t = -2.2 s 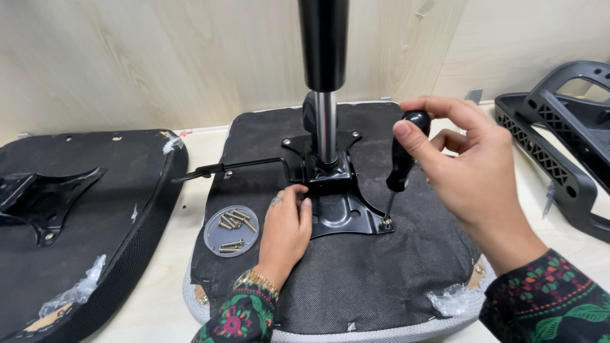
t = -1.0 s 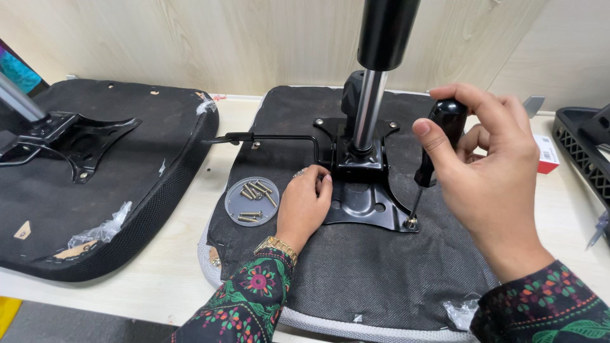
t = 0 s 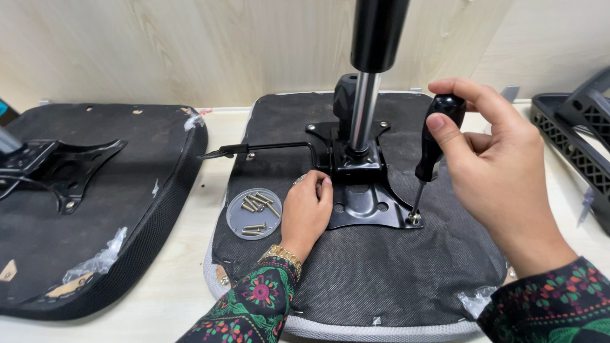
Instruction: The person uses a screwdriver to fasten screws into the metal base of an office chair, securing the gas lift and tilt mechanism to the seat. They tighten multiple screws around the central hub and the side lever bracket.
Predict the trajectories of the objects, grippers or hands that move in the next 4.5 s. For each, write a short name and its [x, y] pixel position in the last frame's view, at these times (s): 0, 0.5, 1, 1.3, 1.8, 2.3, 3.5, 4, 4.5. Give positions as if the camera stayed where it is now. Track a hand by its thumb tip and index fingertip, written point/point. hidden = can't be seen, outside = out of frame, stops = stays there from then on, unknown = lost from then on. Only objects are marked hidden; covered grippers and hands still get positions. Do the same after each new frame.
black-handled screwdriver: [431, 154] [433, 155] [449, 158] [452, 158] [456, 156] [458, 153] [469, 152] [466, 153] [472, 156]
brass screw: [414, 218] [428, 220] [440, 220] [439, 222] [437, 220] [442, 222] stops
left hand: [327, 181]/[326, 182] [342, 184]/[329, 186] [334, 182]/[326, 183] [331, 178]/[324, 183] [333, 182]/[326, 184] [326, 175]/[323, 180] stops
right hand: [432, 119]/[436, 89] [422, 114]/[424, 92] [432, 122]/[444, 99] [450, 120]/[454, 94] [457, 116]/[465, 94] [466, 113]/[458, 87] [489, 110]/[484, 82] [482, 114]/[479, 82] [481, 125]/[493, 85]

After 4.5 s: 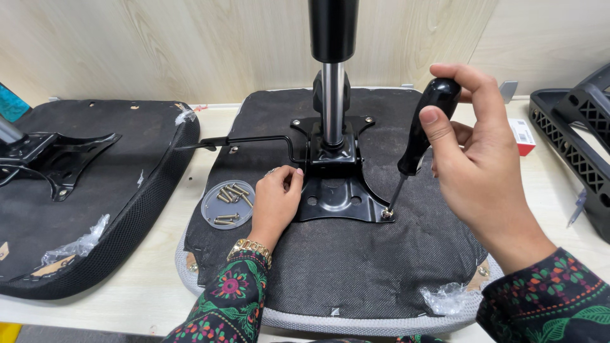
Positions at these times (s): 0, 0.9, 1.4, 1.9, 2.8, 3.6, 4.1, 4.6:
black-handled screwdriver: [417, 145] [417, 153] [433, 149] [422, 149] [467, 198] [431, 198] [370, 161] [328, 142]
brass screw: [387, 213] [391, 212] [386, 211] [386, 212] [326, 186] hidden hidden hidden
left hand: [300, 170]/[297, 177] [336, 196]/[320, 180] [390, 216]/[386, 202] [392, 215]/[381, 206] [319, 175]/[323, 172] [202, 188]/[212, 189] [242, 193]/[238, 186] [308, 97]/[257, 45]
right hand: [423, 113]/[436, 72] [415, 134]/[430, 90] [429, 118]/[457, 87] [427, 122]/[445, 78] [517, 182]/[501, 184] [491, 179]/[475, 176] [432, 129]/[435, 118] [360, 92]/[382, 53]

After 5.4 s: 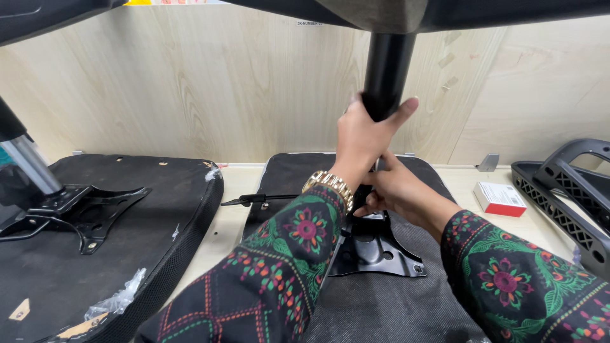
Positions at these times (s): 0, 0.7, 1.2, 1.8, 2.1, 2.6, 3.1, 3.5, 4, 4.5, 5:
black-handled screwdriver: [349, 217] [346, 227] [371, 217] [326, 202] [323, 204] [318, 202] [318, 205] [314, 212] [326, 210] [322, 209] [310, 208]
left hand: [413, 106]/[374, 103] [403, 96]/[392, 92] [325, 171]/[323, 163] [327, 242]/[331, 232] [327, 245]/[331, 236] [326, 244]/[329, 234] [327, 246]/[329, 237] [267, 211]/[272, 213] [221, 222]/[236, 229] [211, 223]/[241, 234] [228, 213]/[248, 231]
right hand: [363, 176]/[372, 150] [352, 181]/[373, 150] [379, 167]/[387, 174] [322, 171]/[327, 164] [318, 172]/[324, 165] [312, 173]/[322, 164] [309, 177]/[326, 152] [303, 193]/[306, 169] [315, 179]/[316, 162] [315, 180]/[305, 165] [301, 179]/[300, 167]

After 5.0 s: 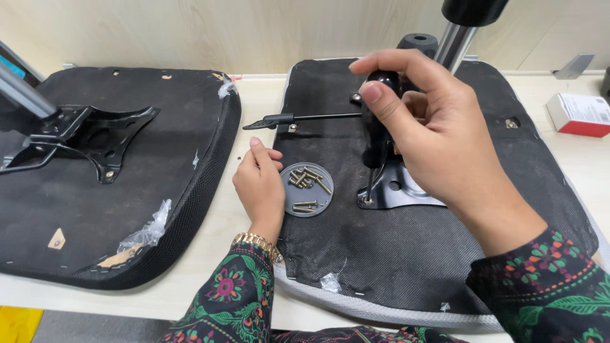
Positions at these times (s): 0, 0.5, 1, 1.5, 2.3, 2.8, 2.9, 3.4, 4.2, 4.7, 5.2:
black-handled screwdriver: [376, 137] [371, 134] [367, 130] [360, 134] [367, 125] [368, 124] [368, 127] [368, 128] [367, 125] stops
left hand: [256, 141]/[278, 161] [271, 140]/[288, 163] [265, 138]/[287, 160] [269, 133]/[284, 152] [259, 131]/[284, 154] [266, 132]/[285, 154] [269, 134]/[285, 154] [273, 135]/[286, 154] [288, 134]/[296, 154] stops
right hand: [367, 95]/[361, 77] [358, 83]/[369, 74] [363, 74]/[379, 68] [352, 82]/[364, 70] [365, 74]/[370, 66] [379, 64]/[368, 63] [363, 72]/[371, 70] [368, 73]/[375, 69] [370, 74]/[373, 59] [370, 74]/[371, 65] [372, 73]/[382, 68]

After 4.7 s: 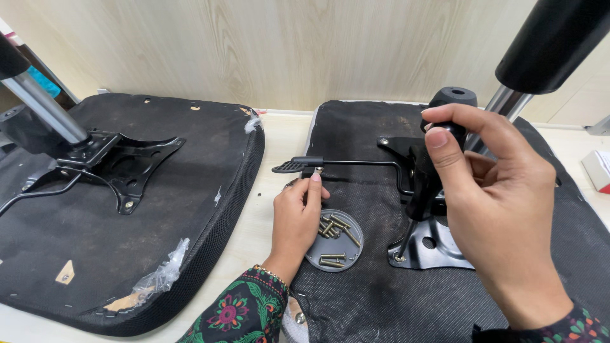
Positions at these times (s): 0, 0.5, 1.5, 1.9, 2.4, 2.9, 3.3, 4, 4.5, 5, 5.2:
black-handled screwdriver: [424, 187] [430, 187] [429, 187] [425, 186] [422, 190] [426, 190] [425, 185] [425, 186] [443, 185] [473, 168] [484, 162]
brass screw: [399, 257] [400, 258] [401, 258] [401, 258] [401, 259] [398, 260] [395, 256] hidden hidden [395, 250] [396, 234]
left hand: [317, 176]/[323, 197] [317, 178]/[323, 197] [317, 177]/[323, 198] [317, 176]/[322, 196] [317, 178]/[323, 198] [385, 253]/[384, 228] [400, 271]/[398, 239] [407, 261]/[393, 246] [404, 266]/[392, 248] [399, 260]/[390, 244] [400, 248]/[387, 235]
right hand: [430, 132]/[428, 121] [435, 132]/[444, 126] [435, 132]/[448, 116] [434, 137]/[445, 112] [421, 142]/[436, 127] [423, 137]/[438, 124] [441, 132]/[440, 113] [428, 138]/[447, 113] [457, 127]/[477, 107] [517, 115]/[540, 95] [552, 113]/[569, 88]

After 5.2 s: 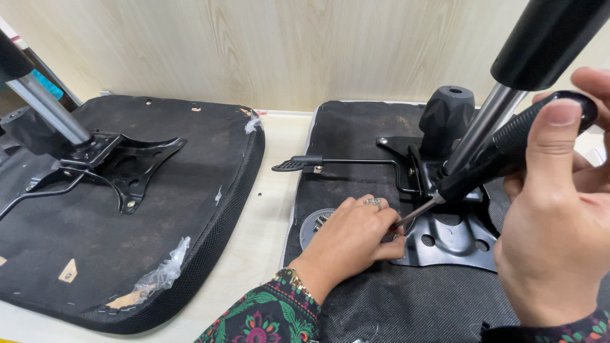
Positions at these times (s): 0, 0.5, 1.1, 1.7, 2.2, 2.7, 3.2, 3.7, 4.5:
black-handled screwdriver: [486, 162] [513, 158] [522, 196] [531, 260] outside outside outside outside outside
brass screw: [399, 234] [367, 233] [338, 238] hidden hidden hidden hidden hidden hidden
left hand: [403, 247]/[391, 235] [367, 228]/[353, 225] [338, 232]/[332, 225] [414, 278]/[410, 265] [524, 320]/[518, 301] outside outside outside outside
right hand: [552, 115]/[569, 91] outside/[580, 130] outside/[595, 189] outside outside outside outside outside outside

